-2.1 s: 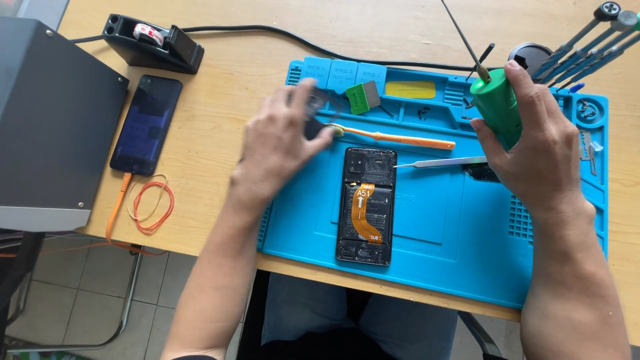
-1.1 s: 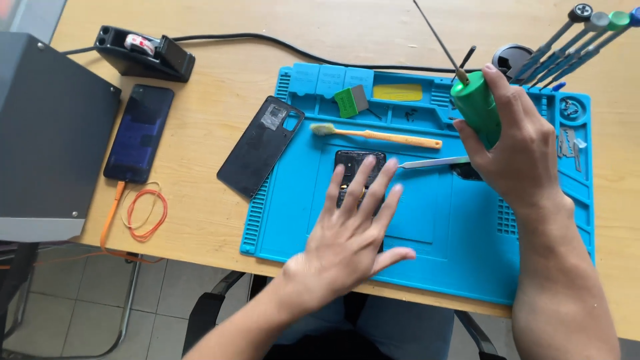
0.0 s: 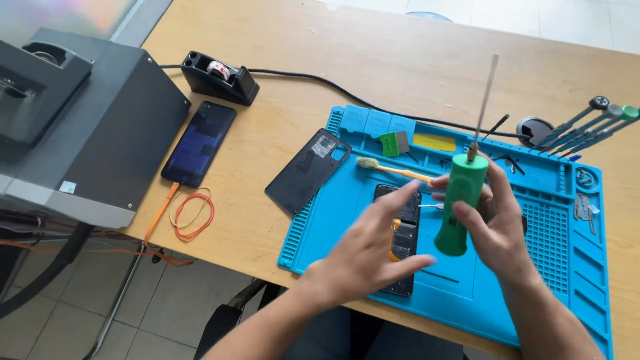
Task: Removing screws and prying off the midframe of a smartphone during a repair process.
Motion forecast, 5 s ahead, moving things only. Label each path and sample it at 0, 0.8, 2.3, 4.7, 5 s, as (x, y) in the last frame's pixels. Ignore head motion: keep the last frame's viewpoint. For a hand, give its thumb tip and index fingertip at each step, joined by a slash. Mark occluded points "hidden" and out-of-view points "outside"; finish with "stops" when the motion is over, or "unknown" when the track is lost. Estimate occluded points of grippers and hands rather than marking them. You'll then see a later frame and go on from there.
green rotary glue remover tool: (461, 202) (393, 144) (408, 176) (465, 200) (466, 217)
silver metal scalpel: (438, 206) hidden (514, 170) hidden hidden
left hand: (432, 265)/(417, 183) (410, 161)/(409, 137) (417, 191)/(419, 157) (472, 217)/(487, 185) (476, 233)/(492, 205)
right hand: (455, 204)/(464, 155) (468, 202)/(468, 184) (512, 177)/(502, 162) (622, 190)/(598, 200) (635, 174)/(610, 185)

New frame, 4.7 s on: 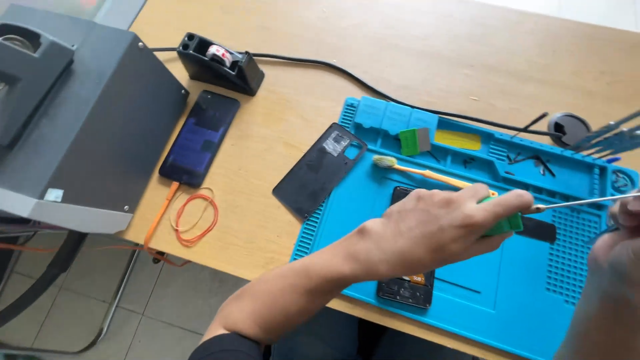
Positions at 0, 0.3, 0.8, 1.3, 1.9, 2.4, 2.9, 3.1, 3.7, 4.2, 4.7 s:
green rotary glue remover tool: (498, 217) (501, 238) (424, 196) (426, 206) (428, 208) (444, 218) (466, 229) (469, 232) (427, 217) (421, 210) (409, 194)
left hand: (507, 237)/(525, 202) (512, 256)/(532, 226) (440, 207)/(442, 184) (445, 220)/(447, 196) (443, 223)/(450, 196) (457, 231)/(466, 205) (481, 246)/(489, 215) (489, 248)/(495, 219) (450, 230)/(449, 211) (441, 223)/(439, 201) (429, 202)/(432, 178)
right hand: outside/(630, 207) outside (558, 180)/(550, 176) (534, 191)/(525, 178) (531, 195)/(521, 181) (562, 189)/(556, 187) (609, 188)/(599, 189) (618, 184)/(606, 186) (576, 178)/(569, 175) (537, 186)/(536, 179) (483, 198)/(476, 191)

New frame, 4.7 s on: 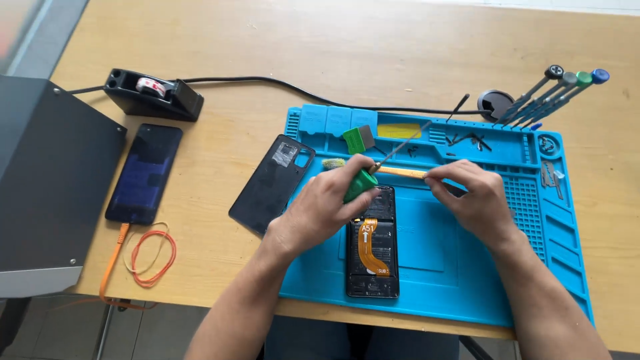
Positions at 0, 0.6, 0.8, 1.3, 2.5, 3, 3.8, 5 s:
green rotary glue remover tool: (358, 186) (349, 177) (342, 172) (405, 151) (423, 167) (422, 194) (385, 225) (376, 242)
black phone back cover: (272, 184) (272, 184) (272, 184) (272, 184) (310, 123) (336, 151) (278, 161) (288, 174)
left hand: (376, 191)/(377, 167) (367, 184)/(362, 163) (362, 177)/(354, 159) (417, 159)/(414, 127) (275, 82)/(312, 64) (326, 137)/(335, 104) (189, 156)/(223, 105) (197, 179)/(237, 112)
right hand: (432, 177)/(424, 172) (425, 145)/(439, 159) (416, 146)/(436, 161) (407, 196)/(404, 153) (406, 179)/(424, 142) (393, 195)/(400, 176) (371, 248)/(365, 207) (360, 269)/(354, 227)

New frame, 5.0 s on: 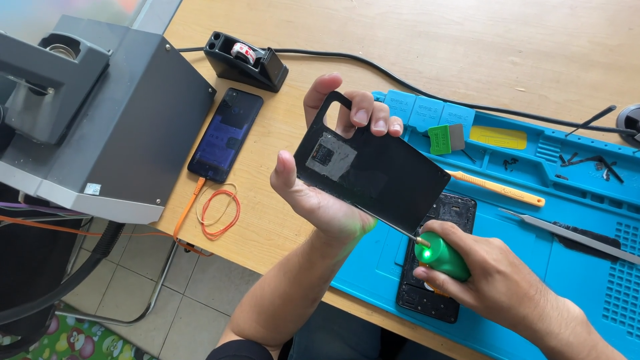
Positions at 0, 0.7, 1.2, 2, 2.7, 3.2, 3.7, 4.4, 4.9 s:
green rotary glue remover tool: (443, 257) (437, 261) (433, 262) (422, 268) (419, 269) (419, 272) (418, 273) (423, 269) (425, 268)
black phone back cover: (373, 166) (367, 166) (368, 166) (358, 168) (362, 174) (362, 175) (342, 165) (315, 158) (330, 162)
left hand: (281, 154)/(335, 88) (291, 169)/(326, 93) (293, 170)/(327, 92) (283, 176)/(318, 94) (300, 182)/(334, 99) (300, 183)/(334, 97) (275, 187)/(290, 98) (235, 180)/(244, 99) (256, 175)/(277, 96)
right hand: (418, 281)/(420, 234) (412, 283)/(414, 235) (409, 286)/(414, 238) (401, 291)/(403, 243) (396, 288)/(397, 243) (397, 291)/(395, 244) (396, 292)/(393, 251) (405, 287)/(402, 245) (408, 285)/(404, 244)

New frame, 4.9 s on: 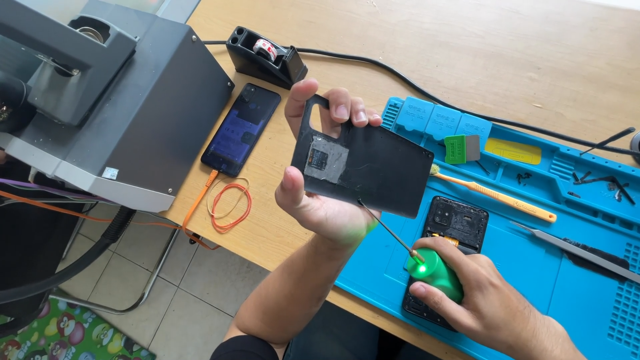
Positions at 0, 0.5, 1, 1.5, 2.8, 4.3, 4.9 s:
green rotary glue remover tool: (434, 274) (434, 272) (522, 265) (615, 225) (508, 234) (556, 215) (534, 218)
black phone back cover: (362, 160) (366, 161) (376, 167) (496, 210) (472, 136) (476, 144) (480, 173)
left hand: (289, 168)/(314, 91) (290, 167)/(316, 94) (284, 135)/(332, 95) (433, 196)/(462, 162) (441, 144)/(447, 121) (446, 148)/(454, 112) (454, 172)/(468, 139)
right hand: (416, 290)/(413, 249) (413, 288)/(412, 247) (509, 259)/(503, 229) (562, 206)/(601, 185) (485, 251)/(504, 207) (525, 229)/(554, 196) (502, 229)/(541, 214)

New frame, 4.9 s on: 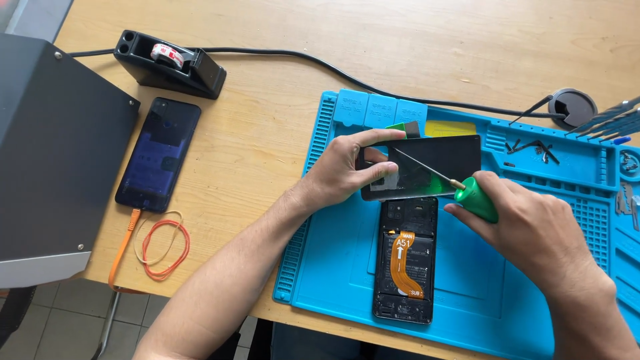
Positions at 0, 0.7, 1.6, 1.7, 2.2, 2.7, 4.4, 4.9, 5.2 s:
green rotary glue remover tool: (477, 200) (477, 201) (468, 201) (467, 201) (463, 200) (461, 202) (510, 229) (602, 203) (617, 201)
black phone back cover: (421, 167) (418, 163) (417, 163) (417, 163) (416, 159) (419, 155) (437, 179) (573, 112) (598, 109)
left hand: (396, 170)/(404, 134) (394, 166)/(400, 128) (393, 166)/(400, 130) (392, 165)/(399, 128) (390, 163)/(395, 127) (391, 163)/(394, 124) (400, 165)/(405, 133) unknown
right hand: (451, 216)/(483, 195) (450, 217)/(483, 197) (442, 216)/(473, 200) (442, 217)/(469, 195) (440, 216)/(463, 190) (437, 218)/(460, 191) (499, 210)/(457, 175) outside/(587, 129) outside/(618, 122)

